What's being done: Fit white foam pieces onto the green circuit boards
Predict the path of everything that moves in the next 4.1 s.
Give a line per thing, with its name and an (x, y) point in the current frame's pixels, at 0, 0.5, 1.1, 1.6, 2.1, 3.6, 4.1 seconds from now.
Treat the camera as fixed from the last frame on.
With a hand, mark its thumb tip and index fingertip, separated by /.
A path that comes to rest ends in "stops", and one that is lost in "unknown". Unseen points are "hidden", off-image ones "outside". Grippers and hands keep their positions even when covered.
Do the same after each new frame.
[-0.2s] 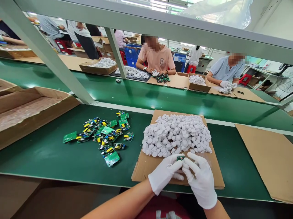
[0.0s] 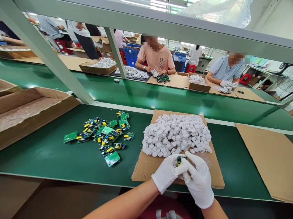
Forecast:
left hand: (191, 166)/(190, 165) (187, 162)/(188, 166) (189, 165)/(186, 165) (185, 163)/(187, 168) (188, 166)/(190, 167) (184, 163)/(189, 164) (189, 166)/(188, 171)
right hand: (184, 168)/(182, 159) (184, 165)/(185, 152) (182, 170)/(180, 157) (183, 167)/(182, 152) (184, 164)/(179, 155) (180, 166)/(178, 156) (186, 162)/(179, 156)

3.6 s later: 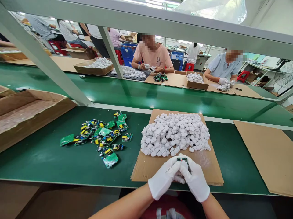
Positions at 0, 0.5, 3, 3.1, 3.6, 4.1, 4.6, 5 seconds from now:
green circuit board: (117, 147) (117, 147) hidden hidden (161, 164) (168, 166) (170, 164) (173, 167)
left hand: (182, 162)/(187, 163) (187, 165)/(186, 170) (129, 141)/(129, 133) (130, 137)/(129, 131) (164, 164)/(164, 159) (173, 170)/(172, 163) (177, 170)/(173, 163) (179, 174)/(177, 165)
right hand: (179, 165)/(177, 155) (184, 161)/(177, 155) unknown

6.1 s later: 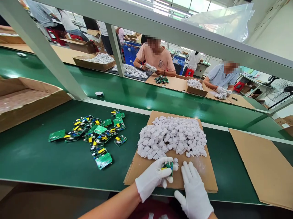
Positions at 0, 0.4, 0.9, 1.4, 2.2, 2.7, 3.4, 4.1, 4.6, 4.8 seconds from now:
green circuit board: (168, 166) (169, 170) (176, 165) (176, 167) (173, 165) (176, 163) (177, 168) (177, 164) (176, 168) (175, 167)
left hand: (174, 171)/(173, 161) (175, 170)/(175, 160) (180, 169)/(180, 161) (182, 173)/(184, 170) (184, 171)/(181, 173) (179, 164)/(181, 169) (178, 164)/(181, 173) (181, 173)/(182, 170) (181, 171)/(183, 173) (180, 173)/(180, 175)
right hand: (184, 182)/(187, 162) (188, 178)/(189, 161) (186, 172)/(187, 169) (182, 171)/(180, 171) (176, 178)/(176, 162) (179, 172)/(177, 164) (175, 171)/(176, 157) (179, 169)/(178, 156) (176, 171)/(173, 158) (177, 169)/(172, 160)

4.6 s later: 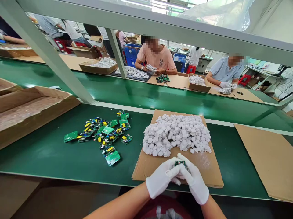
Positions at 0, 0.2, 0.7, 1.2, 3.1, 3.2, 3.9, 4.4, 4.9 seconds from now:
green circuit board: (126, 139) (126, 139) (126, 139) (126, 139) (126, 139) (126, 139) (180, 160) (179, 160) (179, 158)
left hand: (185, 166)/(187, 169) (184, 169)/(184, 171) (179, 160)/(186, 167) (182, 172)/(182, 167) (125, 145)/(125, 138) (127, 144)/(128, 136) (182, 164)/(183, 161) (183, 165)/(184, 156) (182, 162)/(184, 157)
right hand: (180, 167)/(177, 155) (181, 165)/(176, 156) (184, 163)/(179, 154) (186, 163)/(182, 152) unknown

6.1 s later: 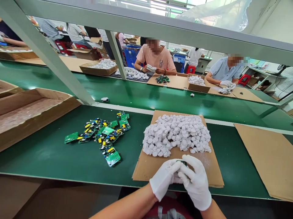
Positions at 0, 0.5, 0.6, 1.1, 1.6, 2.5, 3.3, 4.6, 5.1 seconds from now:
green circuit board: (182, 163) (183, 163) (184, 164) (183, 170) (180, 168) (183, 164) (177, 160) hidden hidden
left hand: (183, 163)/(185, 165) (189, 167)/(187, 170) (189, 167)/(188, 169) (183, 170)/(189, 168) (186, 173)/(191, 169) (185, 166)/(190, 168) (182, 168)/(183, 162) (131, 117)/(130, 112) (130, 112)/(128, 110)
right hand: (183, 168)/(180, 162) (184, 167)/(186, 151) (183, 166)/(183, 152) (185, 169)/(183, 154) (184, 167)/(182, 153) (185, 164)/(178, 156) (190, 159)/(185, 150) (191, 153)/(189, 150) unknown

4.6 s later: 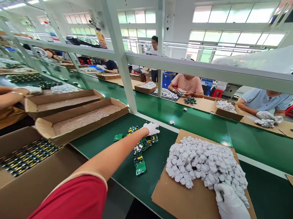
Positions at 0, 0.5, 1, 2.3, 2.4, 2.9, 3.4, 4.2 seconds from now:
green circuit board: hidden hidden (174, 139) (200, 203) (200, 203) (200, 201) (205, 202) (213, 203)
left hand: (160, 131)/(159, 126) (160, 127)/(158, 124) (175, 132)/(178, 134) (200, 187)/(209, 202) (201, 188)/(210, 202) (201, 185)/(209, 198) (204, 194)/(208, 196) (210, 197)/(213, 196)

